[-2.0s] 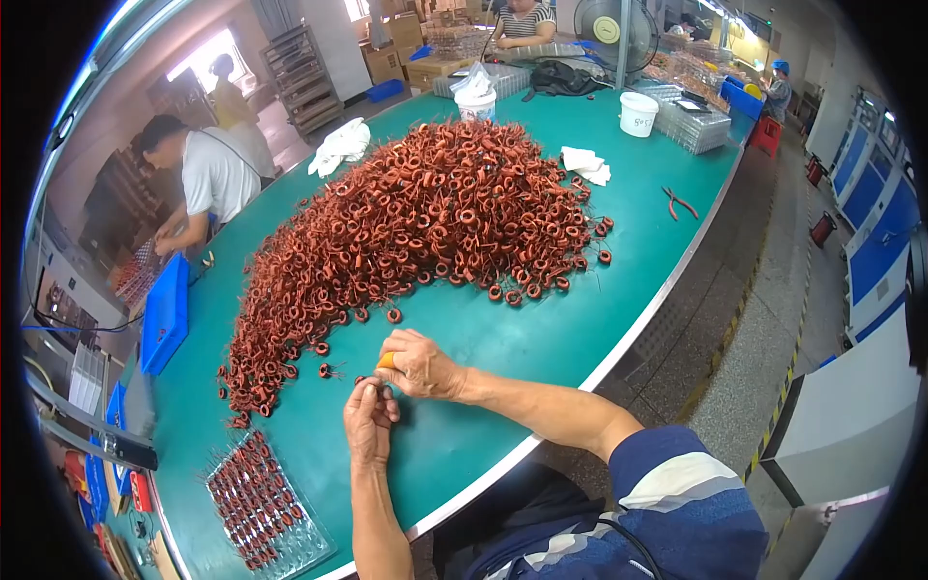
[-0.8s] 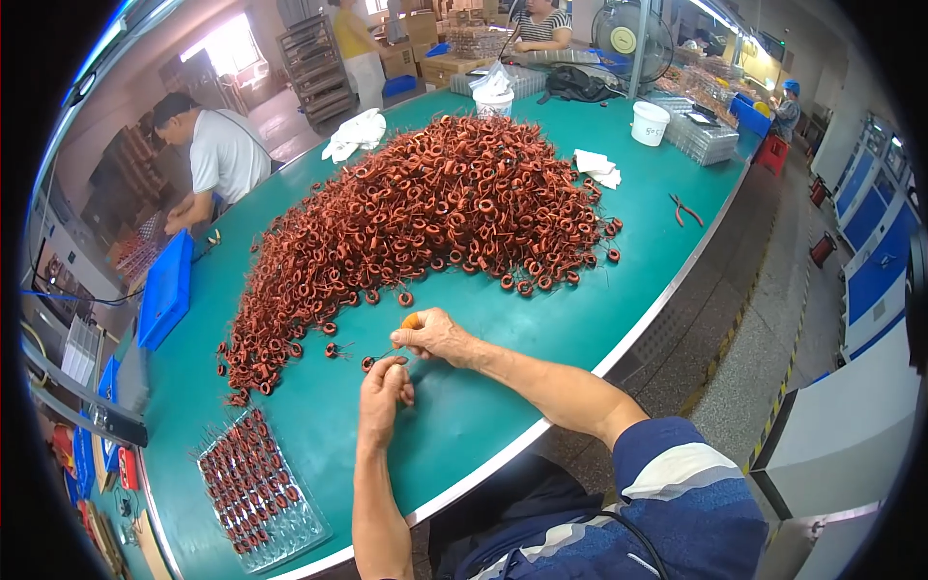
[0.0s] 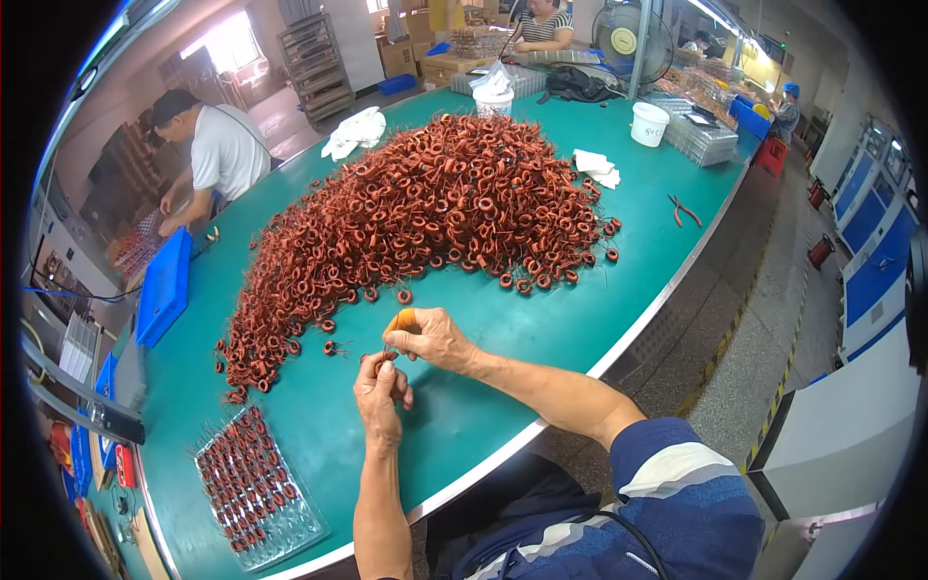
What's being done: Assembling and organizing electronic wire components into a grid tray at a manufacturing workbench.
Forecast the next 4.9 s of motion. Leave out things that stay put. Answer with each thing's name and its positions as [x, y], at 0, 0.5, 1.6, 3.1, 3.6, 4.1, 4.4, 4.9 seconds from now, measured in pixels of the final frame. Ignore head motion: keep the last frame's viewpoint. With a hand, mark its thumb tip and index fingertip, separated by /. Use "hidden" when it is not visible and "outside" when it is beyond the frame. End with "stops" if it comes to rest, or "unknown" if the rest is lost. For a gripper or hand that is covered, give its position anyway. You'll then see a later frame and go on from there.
red wire-wound ring coil: [386, 362] [380, 353] [388, 350] [305, 441] [255, 527] hidden hidden hidden
left hand: [385, 361]/[393, 355] [389, 351]/[378, 339] [385, 346]/[390, 341] [312, 433]/[309, 429] [254, 520]/[251, 518] [256, 487]/[251, 481] [366, 374]/[358, 354] [386, 363]/[377, 350]
right hand: [387, 333]/[385, 334] [391, 336]/[400, 346] [392, 333]/[385, 323] [408, 308]/[406, 316] [403, 316]/[402, 326] [395, 323]/[393, 331] [399, 323]/[397, 332] [385, 332]/[385, 328]

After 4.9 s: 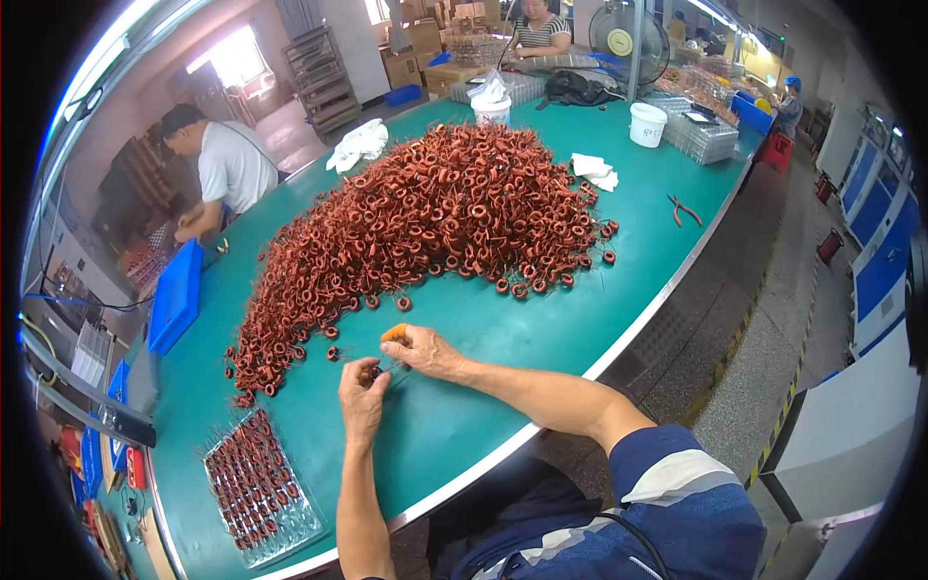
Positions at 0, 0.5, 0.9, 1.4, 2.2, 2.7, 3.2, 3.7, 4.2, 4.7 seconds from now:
red wire-wound ring coil: [368, 376] [386, 378] [389, 379] [392, 370] [410, 354] [383, 371] [396, 372] stops
left hand: [385, 376]/[376, 364] [389, 370]/[389, 369] [379, 360]/[392, 359] [382, 359]/[392, 361] [403, 350]/[404, 342] [395, 363]/[401, 356] [412, 371]/[404, 358] [407, 364]/[416, 364] [395, 364]/[405, 358] [399, 368]/[410, 364]
right hand: [382, 346]/[383, 342] [384, 360]/[386, 362] [387, 358]/[391, 352] [390, 347]/[394, 351] [406, 334]/[414, 347] [396, 336]/[398, 336] [401, 338]/[408, 341] [396, 339]/[408, 344] [395, 350]/[399, 348] [396, 345]/[395, 345]

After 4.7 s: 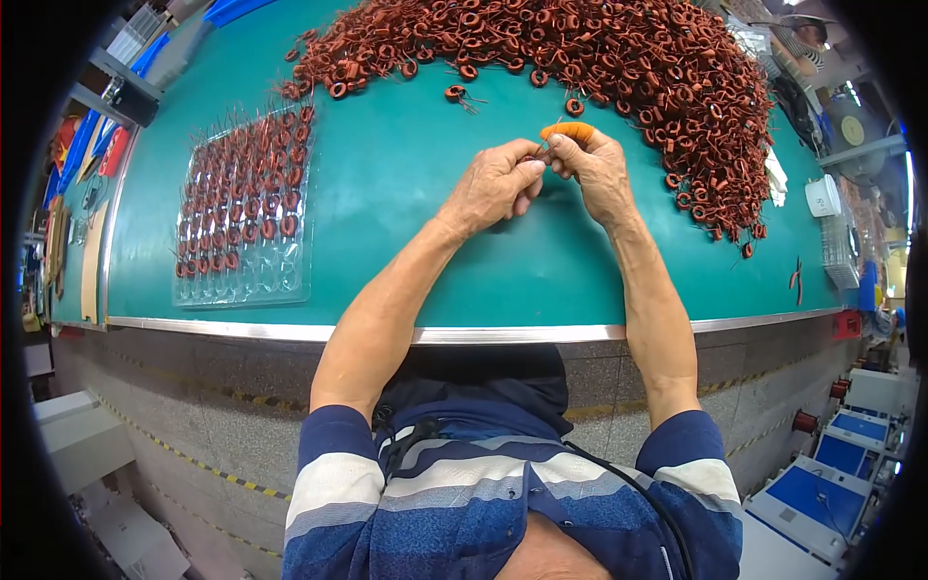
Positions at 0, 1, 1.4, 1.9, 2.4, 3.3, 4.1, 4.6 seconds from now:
red wire-wound ring coil: [534, 159] [530, 164] [528, 172] [531, 170] [523, 157] [523, 150] [526, 155] [378, 168]
left hand: [538, 163]/[547, 167] [540, 174]/[536, 156] [539, 191]/[530, 167] [530, 189]/[526, 168] [541, 169]/[523, 150] [526, 145]/[534, 148] [541, 159]/[537, 152] [396, 153]/[393, 152]
right hand: [552, 137]/[545, 136] [549, 146]/[549, 159] [542, 153]/[548, 162] [543, 155]/[548, 165] [547, 146]/[545, 159] [555, 126]/[539, 129] [547, 136]/[552, 125] [572, 125]/[560, 113]

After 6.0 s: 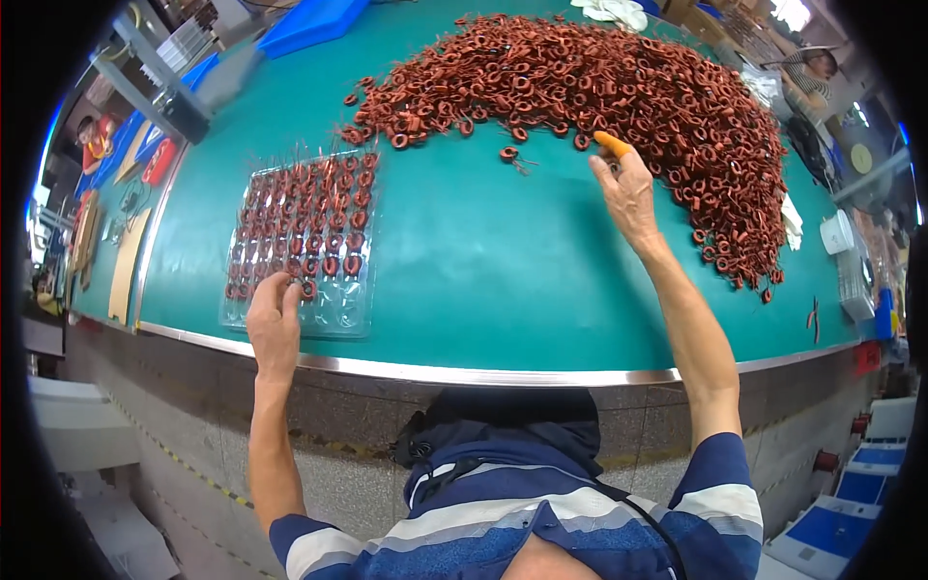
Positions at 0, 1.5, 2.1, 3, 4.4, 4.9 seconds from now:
red wire-wound ring coil: [509, 154] [564, 220] [546, 201] [530, 205] [543, 214] [542, 231]
left hand: [293, 287]/[287, 281] [574, 211]/[582, 213] [544, 194]/[551, 200] [548, 206]/[546, 195] [557, 221]/[551, 212] [550, 249]/[553, 235]
right hand: [590, 158]/[599, 138] [594, 217]/[595, 212] [569, 194]/[561, 197] [575, 194]/[560, 211] [565, 206]/[560, 216] [560, 226]/[558, 233]

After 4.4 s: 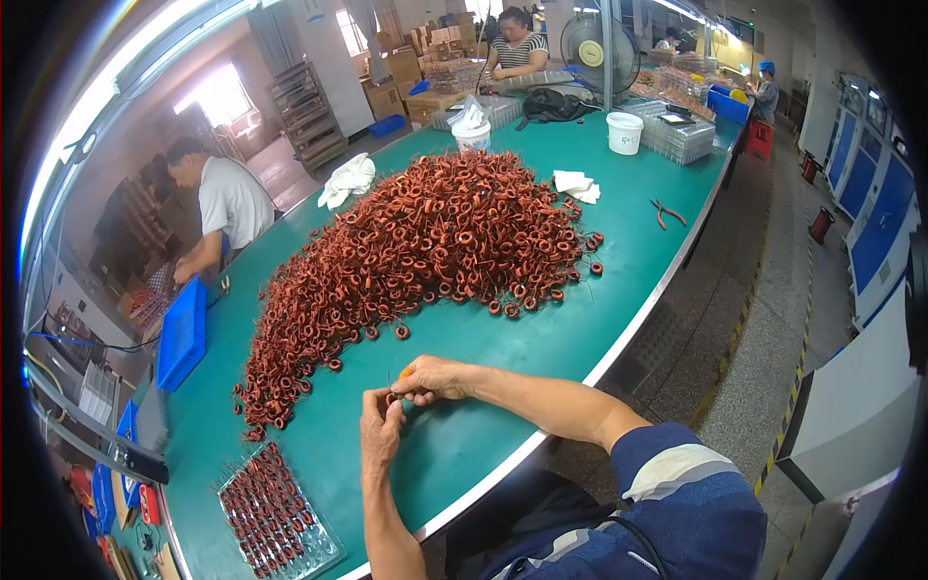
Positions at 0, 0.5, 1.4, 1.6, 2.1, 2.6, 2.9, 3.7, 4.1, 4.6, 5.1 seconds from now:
left hand: [397, 400]/[391, 396] [409, 420]/[401, 411] [383, 396]/[384, 395] stops
right hand: [393, 386]/[399, 393] [404, 399]/[409, 404] [397, 388]/[401, 392] [395, 392]/[400, 395] [391, 389]/[393, 391] [385, 387]/[392, 373] [383, 387]/[384, 381] [392, 358]/[390, 369] [396, 361]/[401, 344] [395, 383]/[399, 367] [393, 364]/[396, 347]

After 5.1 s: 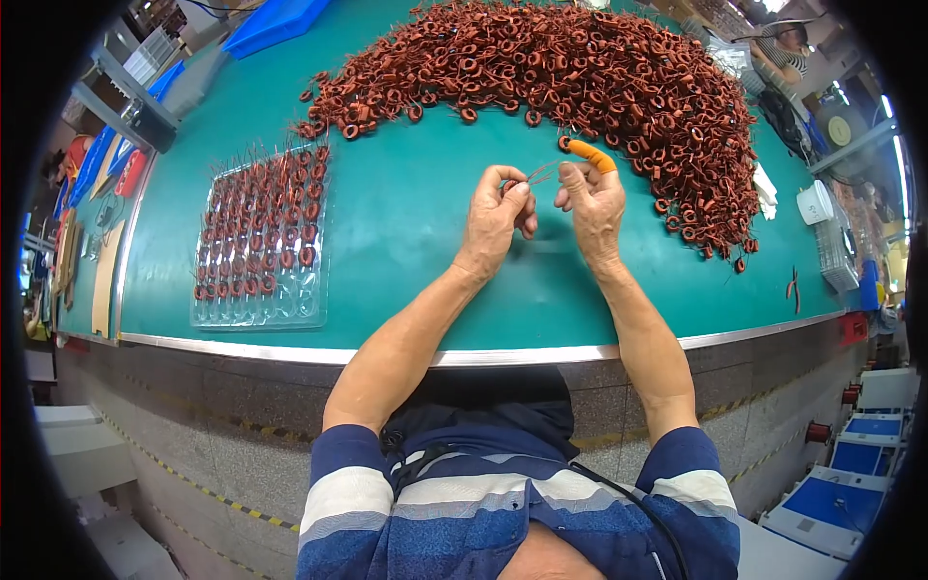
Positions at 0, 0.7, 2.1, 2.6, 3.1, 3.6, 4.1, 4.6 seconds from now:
red wire-wound ring coil: [512, 188] [210, 296] [294, 264] [293, 274] stops
red wire-wound ring coil: [566, 144] [566, 144] [586, 156] [493, 239] [508, 246] [501, 237] [493, 234] [488, 217]
left hand: [526, 184]/[529, 181] [215, 291]/[214, 285] [294, 260]/[291, 250] [490, 231]/[494, 225] [519, 247]/[518, 242] [506, 222]/[518, 226] [501, 221]/[506, 224] [500, 225]/[502, 208]
right hand: [564, 164]/[571, 152] [595, 157]/[587, 155] [572, 161]/[578, 139] [509, 246]/[527, 191] [526, 213]/[520, 217] [527, 226]/[535, 217] [533, 214]/[527, 197] [513, 211]/[504, 218]

